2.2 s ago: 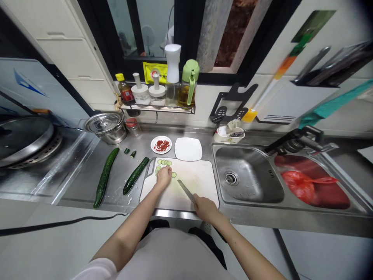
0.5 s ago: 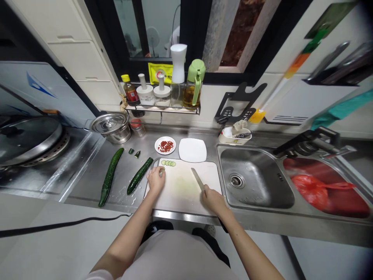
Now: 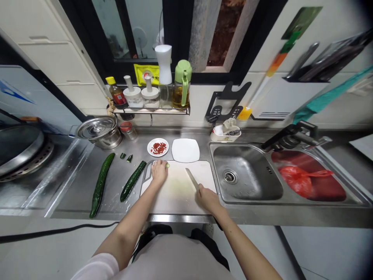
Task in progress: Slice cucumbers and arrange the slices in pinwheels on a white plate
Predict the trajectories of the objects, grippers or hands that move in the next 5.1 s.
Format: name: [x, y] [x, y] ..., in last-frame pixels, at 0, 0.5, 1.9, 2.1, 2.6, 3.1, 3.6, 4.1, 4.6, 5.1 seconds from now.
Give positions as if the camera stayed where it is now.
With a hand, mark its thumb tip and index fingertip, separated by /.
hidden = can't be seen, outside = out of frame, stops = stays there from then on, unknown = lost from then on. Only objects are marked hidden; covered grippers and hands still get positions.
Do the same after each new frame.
black-handled cleaver: [194, 181] [193, 180] [183, 188] [182, 189] [181, 188] [181, 188] [182, 190] [185, 192] [189, 198] [195, 180]
cucumber slice: [168, 165] [174, 178] stops
left hand: [166, 167]/[168, 164] [171, 176]/[172, 175] [170, 175]/[169, 174] [169, 175]/[169, 174] [169, 174]/[169, 174] [170, 174]/[169, 174] [169, 174]/[169, 174] [169, 174]/[169, 174] [169, 174]/[169, 174] [172, 176]/[172, 176]
right hand: [201, 192]/[199, 190] [200, 190]/[198, 188] [192, 199]/[190, 197] [192, 199]/[189, 197] [190, 198]/[188, 195] [190, 198]/[187, 195] [192, 201]/[189, 198] [195, 205]/[192, 203] [199, 208]/[197, 206] [201, 189]/[202, 187]

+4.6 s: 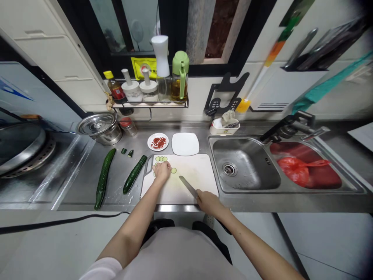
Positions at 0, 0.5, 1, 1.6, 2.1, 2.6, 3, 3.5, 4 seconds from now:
black-handled cleaver: [190, 188] [195, 172] [194, 171] [194, 171] [193, 170] [193, 170] [194, 171] [194, 171] [191, 175]
cucumber slice: [174, 170] [175, 171] [175, 170] [158, 176] [156, 176] hidden hidden hidden [155, 177]
cucumber slice: [165, 159] [165, 159] [165, 159] [165, 159] [165, 159] [165, 159] [165, 159] [172, 164] [176, 171]
left hand: [170, 167]/[170, 167] [173, 169]/[173, 169] [172, 169]/[173, 168] [158, 176]/[158, 175] [153, 176]/[154, 175] [159, 166]/[159, 165] [165, 159]/[165, 157] [170, 163]/[171, 161] [170, 169]/[173, 167]
right hand: [200, 198]/[198, 196] [201, 180]/[202, 179] [200, 180]/[200, 179] [200, 180]/[199, 179] [200, 180]/[199, 179] [200, 180]/[199, 179] [200, 180]/[199, 179] [201, 181]/[199, 179] [199, 184]/[197, 184]

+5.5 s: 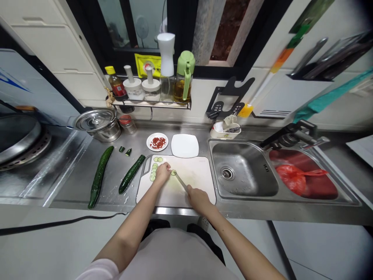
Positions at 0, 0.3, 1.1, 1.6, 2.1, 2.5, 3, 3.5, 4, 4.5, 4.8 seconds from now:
black-handled cleaver: [182, 183] [182, 182] [181, 183] [183, 185] [196, 181] [198, 176] stops
cucumber slice: [173, 173] [173, 173] [173, 173] [173, 173] [174, 171] [173, 172] [165, 180] [152, 180] stops
left hand: [170, 171]/[170, 168] [170, 171]/[170, 168] [170, 171]/[170, 168] [170, 170]/[170, 168] [173, 172]/[172, 169] [173, 171]/[173, 170] [162, 179]/[162, 179] [149, 180]/[150, 179] [148, 181]/[149, 180] [157, 164]/[157, 160] [159, 160]/[159, 158]
right hand: [191, 193]/[189, 191] [190, 193]/[188, 189] [191, 194]/[188, 191] [193, 198]/[190, 195] [203, 191]/[202, 191] [205, 186]/[204, 186] stops

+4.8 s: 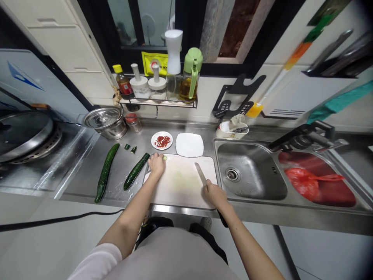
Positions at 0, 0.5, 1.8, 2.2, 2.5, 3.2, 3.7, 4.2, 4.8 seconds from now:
black-handled cleaver: [202, 176] [201, 176] [187, 183] [187, 183] [187, 183] [185, 182] [185, 182] [186, 185] [190, 188]
cucumber slice: [165, 158] [169, 161] [177, 173] stops
left hand: [163, 159]/[164, 156] [166, 161]/[167, 159] [174, 170]/[175, 168] stops
right hand: [207, 186]/[206, 186] [208, 186]/[206, 186] [195, 193]/[193, 192] [194, 193]/[193, 193] [194, 193]/[193, 193] [194, 194]/[192, 192] [195, 194]/[192, 191] [197, 198]/[194, 196] [199, 200]/[197, 199]

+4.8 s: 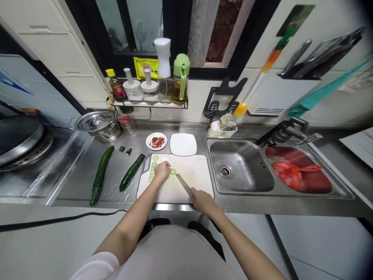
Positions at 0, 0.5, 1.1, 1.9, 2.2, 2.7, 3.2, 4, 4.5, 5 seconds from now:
black-handled cleaver: [185, 185] [196, 173] [193, 171] [193, 171] [193, 171] [194, 172] [193, 172] [180, 180] stops
cucumber slice: [173, 172] [174, 172] [152, 181] stops
cucumber slice: [156, 158] [156, 158] [156, 158] [156, 158] [156, 157] [162, 159] [172, 171] stops
left hand: [170, 168]/[170, 167] [172, 171]/[173, 170] [149, 181]/[151, 179] [154, 163]/[153, 159] [156, 157]/[155, 155] [159, 158]/[161, 156] [170, 169]/[172, 168] [170, 168]/[169, 166] stops
right hand: [194, 196]/[192, 194] [200, 182]/[200, 179] [199, 182]/[198, 180] [199, 182]/[198, 180] [200, 182]/[198, 180] [200, 182]/[198, 181] [199, 183]/[198, 180] [188, 190]/[186, 187] stops

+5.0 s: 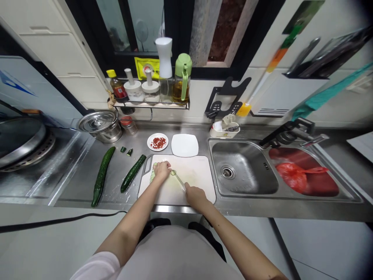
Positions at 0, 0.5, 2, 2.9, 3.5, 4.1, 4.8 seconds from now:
black-handled cleaver: [180, 181] [181, 184] [203, 174] [204, 174] [203, 173] [203, 173] [206, 176]
cucumber slice: [173, 173] [173, 173] [174, 172] [174, 173] [161, 180] [152, 184] hidden
left hand: [171, 169]/[170, 167] [171, 169]/[170, 167] [174, 172]/[172, 170] [173, 172]/[173, 171] [160, 179]/[160, 178] [150, 183]/[151, 180] [173, 152]/[172, 149]
right hand: [189, 191]/[186, 188] [192, 196]/[188, 191] [207, 179]/[209, 177] [207, 178]/[211, 176] [206, 177]/[208, 172] [206, 172]/[208, 167] [201, 148]/[201, 146]

